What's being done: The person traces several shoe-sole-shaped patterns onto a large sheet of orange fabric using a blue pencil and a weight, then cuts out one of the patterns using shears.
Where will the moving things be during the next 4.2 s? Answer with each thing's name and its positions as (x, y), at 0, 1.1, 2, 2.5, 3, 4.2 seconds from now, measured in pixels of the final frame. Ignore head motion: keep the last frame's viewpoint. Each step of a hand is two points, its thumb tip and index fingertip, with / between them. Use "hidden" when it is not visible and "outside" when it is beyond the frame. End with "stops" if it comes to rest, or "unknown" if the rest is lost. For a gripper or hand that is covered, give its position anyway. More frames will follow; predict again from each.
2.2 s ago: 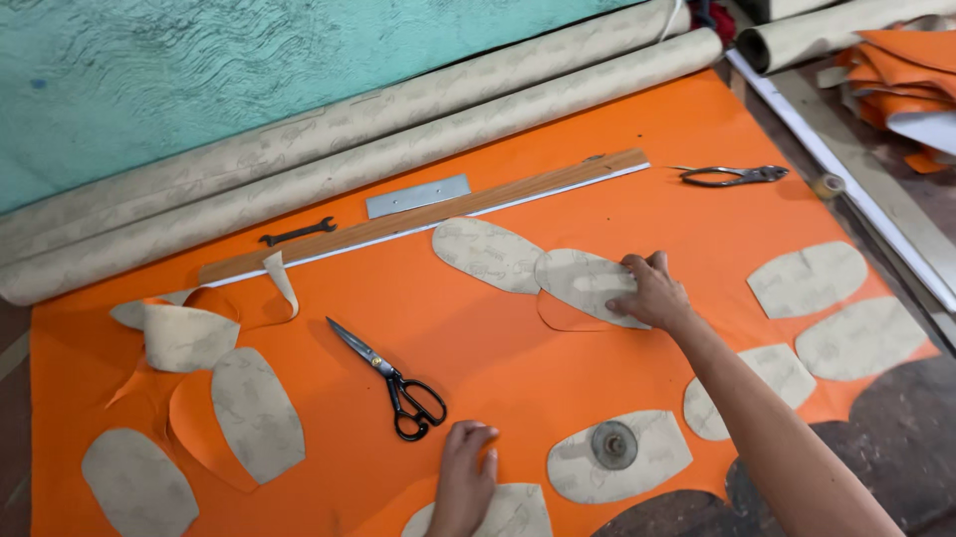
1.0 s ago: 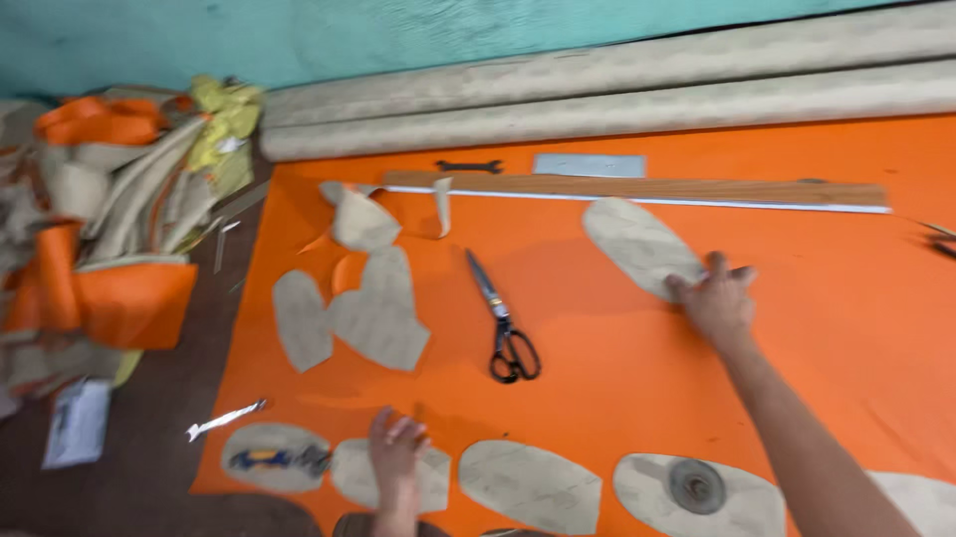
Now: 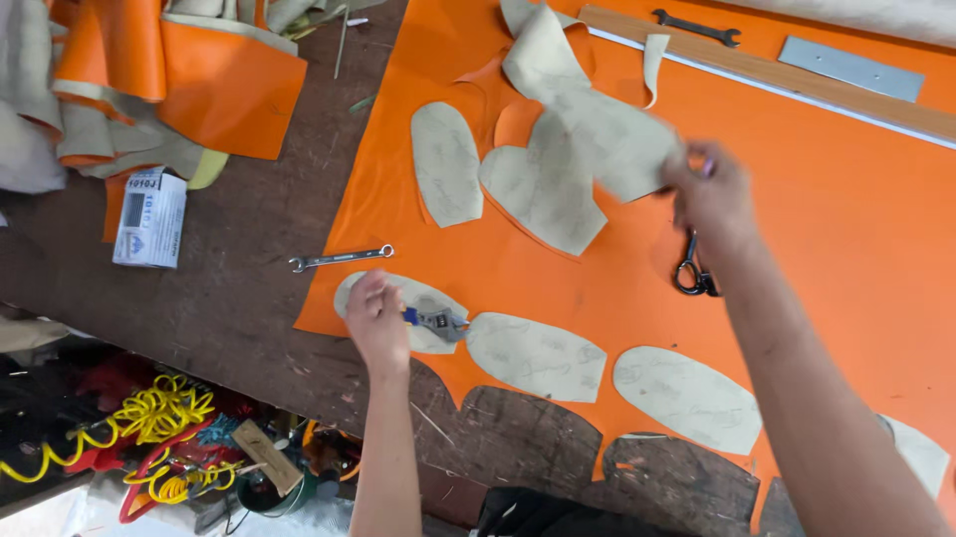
blue pencil: (705, 166) (631, 443) (677, 430) (881, 496) outside outside
beige sole-shaped fabric cutout: (615, 142) (576, 140) stops
left hand: (394, 287)/(381, 272) (432, 371)/(418, 332) (492, 398)/(502, 348) (488, 384)/(501, 338) (631, 382)/(643, 341) (909, 533)/(925, 498)
right hand: (668, 162)/(668, 157) (617, 432)/(630, 405) (657, 417)/(683, 387) (770, 443)/(819, 411) outside outside

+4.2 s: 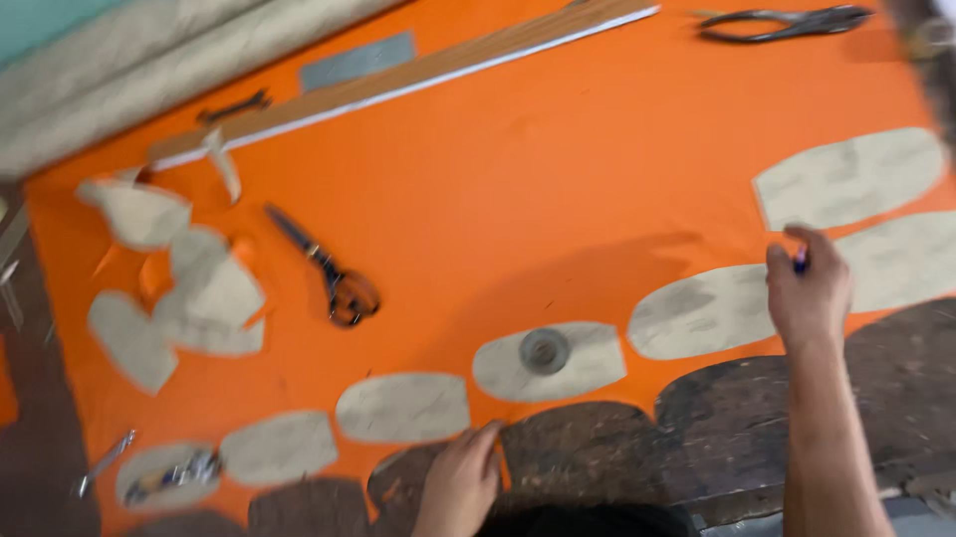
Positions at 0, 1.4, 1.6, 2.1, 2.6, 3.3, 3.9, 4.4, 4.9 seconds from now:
blue pencil: (801, 261) (425, 521) (417, 524) (421, 512) (415, 496) outside (274, 482) (261, 400) (253, 402)
beige sole-shaped fabric cutout: (131, 340) (131, 340) (131, 340) (131, 340) (131, 340) (131, 340) (131, 340) (98, 368) (71, 338)
left hand: (492, 456)/(493, 422) (398, 492)/(358, 443) (400, 490)/(361, 439) (405, 490)/(361, 439) (388, 485)/(346, 437) outside/(177, 487) (213, 485)/(190, 434) (101, 418)/(62, 395) (81, 390)/(77, 373)
right hand: (772, 253)/(787, 234) outside/(375, 512) outside/(376, 518) outside/(379, 510) (400, 522)/(378, 492) outside (262, 500)/(260, 471) (260, 395)/(253, 370) (252, 393)/(245, 372)

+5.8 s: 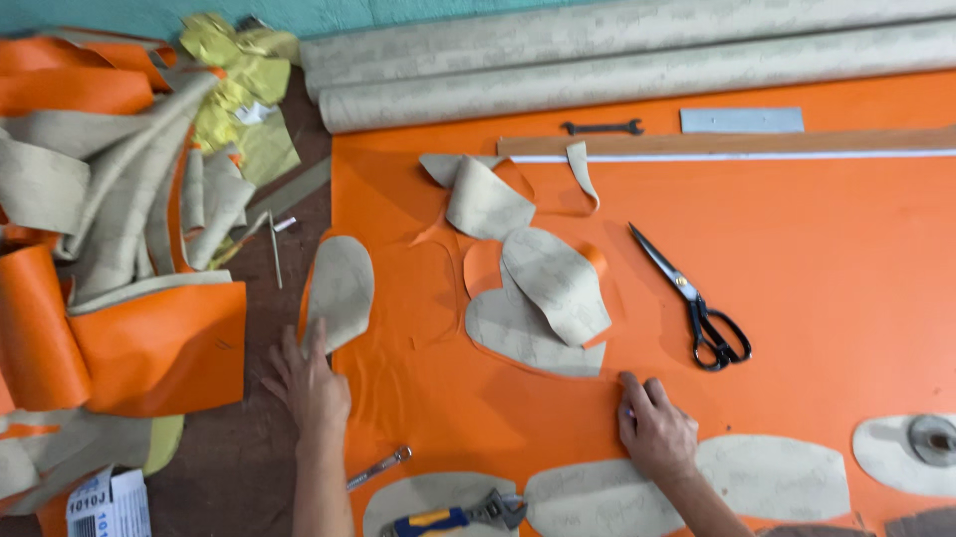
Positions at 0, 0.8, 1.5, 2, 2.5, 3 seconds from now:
beige sole-shaped fabric cutout: (524, 336) (524, 336) (550, 335) (343, 316) (333, 317) hidden
beige sole-shaped fabric cutout: (556, 283) (490, 282) (329, 296) hidden hidden hidden
beige sole-shaped fabric cutout: (339, 292) (369, 269) stops
beige sole-shaped fabric cutout: hidden (562, 280) (562, 280) (562, 280) (556, 292) (372, 302)
left hand: (332, 378)/(324, 325) (469, 287)/(464, 259) (503, 339)/(489, 320) (312, 327)/(270, 297) (525, 277)/(497, 239) (310, 300)/(246, 269)

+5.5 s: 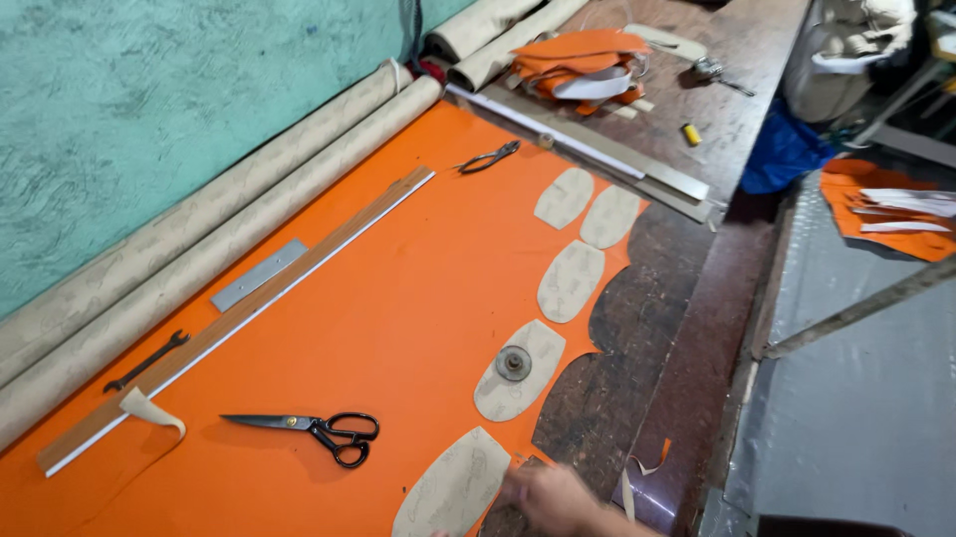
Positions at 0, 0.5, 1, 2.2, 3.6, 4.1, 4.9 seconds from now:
blue pencil: hidden hidden (672, 202) (612, 401) (269, 533) (385, 397) (417, 427)
left hand: (459, 523)/(461, 504) (625, 292)/(619, 260) (623, 288)/(612, 257) outside/(453, 533) outside outside outside/(377, 519)
right hand: (524, 485)/(515, 481) (637, 173)/(627, 155) (676, 193)/(657, 176) (610, 401)/(571, 395) outside (381, 416)/(364, 402) (481, 484)/(463, 438)

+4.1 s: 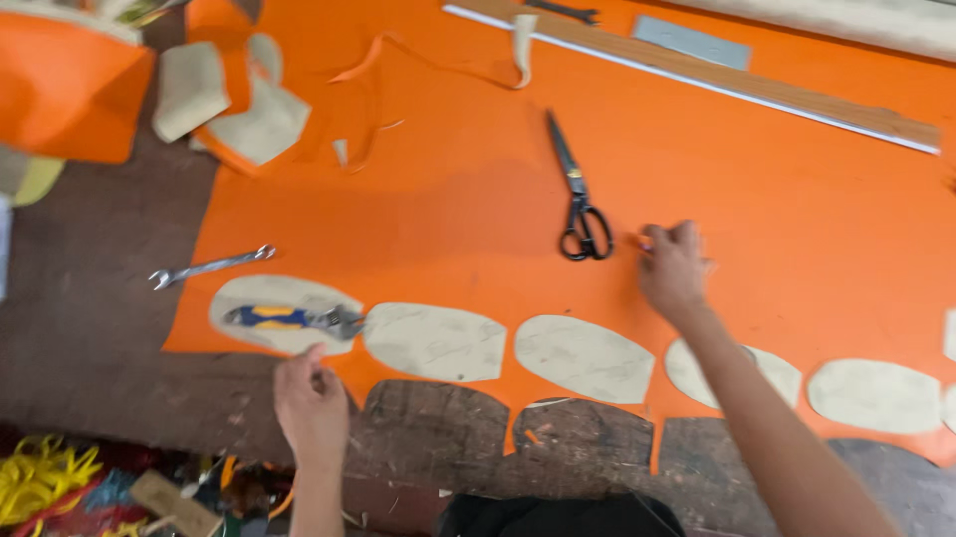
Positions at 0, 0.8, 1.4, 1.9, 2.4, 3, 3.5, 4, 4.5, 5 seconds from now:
blue pencil: (645, 243) (661, 301) stops
round metal weight: (731, 343) (731, 343) (731, 343) (731, 343) (731, 343) (731, 343) (730, 334) (823, 297) (870, 298) (870, 298)
left hand: (327, 369)/(322, 347) (584, 365)/(583, 321) (598, 404)/(596, 357) (570, 410)/(580, 383) (591, 375)/(587, 335) (698, 297)/(689, 287) (786, 346)/(798, 318) (868, 316)/(849, 297) (881, 388)/(857, 346) (879, 391)/(844, 346)
right hand: (640, 256)/(641, 233) (661, 388)/(684, 347) (679, 415)/(686, 394) (685, 436)/(691, 413) (690, 405)/(697, 376) (819, 467)/(822, 444) outside outside outside outside

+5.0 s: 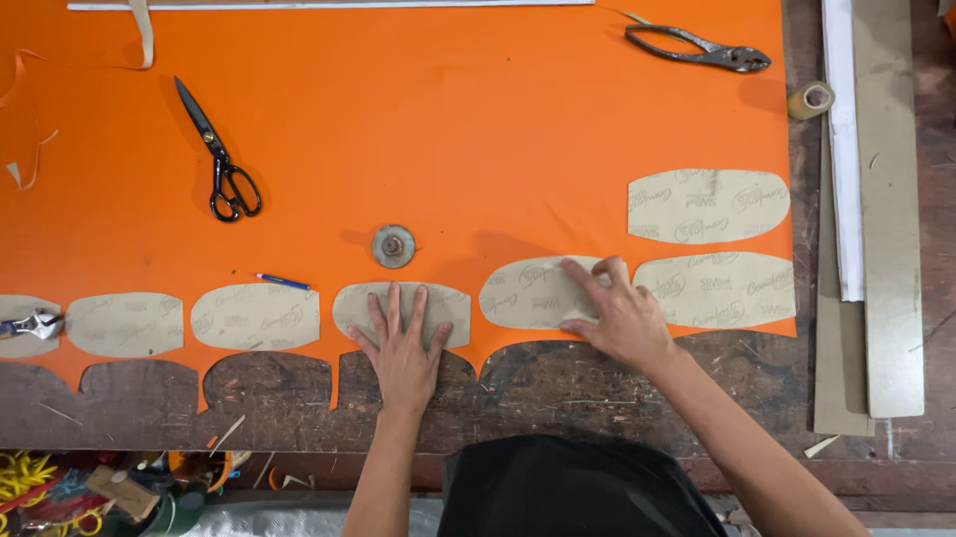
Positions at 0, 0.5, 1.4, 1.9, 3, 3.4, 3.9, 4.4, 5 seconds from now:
round metal weight: (393, 246) (393, 246) (393, 246) (393, 246) (453, 248) (744, 250) (804, 310) hidden hidden
left hand: (449, 325)/(422, 290) (441, 319)/(412, 287) (511, 319)/(495, 285) (596, 320)/(600, 287) (452, 253)/(439, 240) (737, 264)/(733, 249) (753, 291)/(765, 264) outside outside
right hand: (560, 330)/(570, 262) (559, 330)/(570, 259) (752, 300)/(775, 276) (798, 289)/(810, 283) (685, 237)/(684, 215) (825, 309)/(828, 294) outside outside outside

